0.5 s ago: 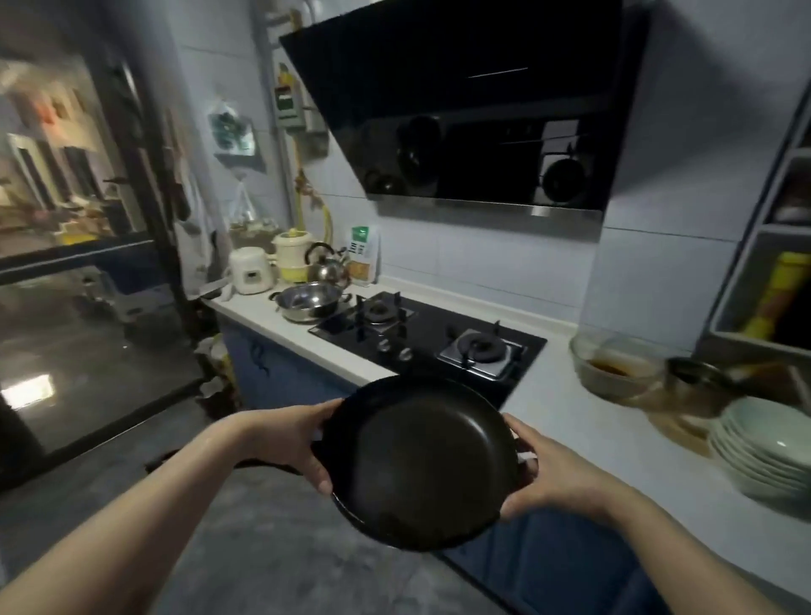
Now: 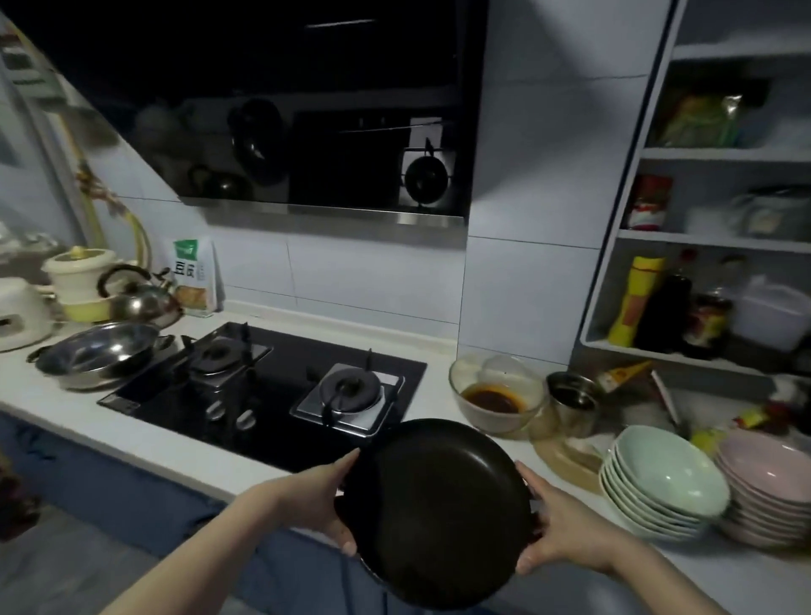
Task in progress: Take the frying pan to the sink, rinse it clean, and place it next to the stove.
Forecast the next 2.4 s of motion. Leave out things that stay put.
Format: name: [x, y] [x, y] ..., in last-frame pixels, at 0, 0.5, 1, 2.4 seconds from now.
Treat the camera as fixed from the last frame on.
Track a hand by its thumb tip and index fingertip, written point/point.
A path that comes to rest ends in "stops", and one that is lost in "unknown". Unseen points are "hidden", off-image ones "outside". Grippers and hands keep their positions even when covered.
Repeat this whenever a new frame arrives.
black frying pan: [437, 512] [442, 477] stops
left hand: [358, 554]/[366, 449] [382, 509]/[391, 435] [385, 509]/[404, 435] [393, 510]/[396, 448]
right hand: [519, 579]/[507, 458] [494, 525]/[488, 437] [497, 524]/[491, 445] [499, 516]/[489, 443]

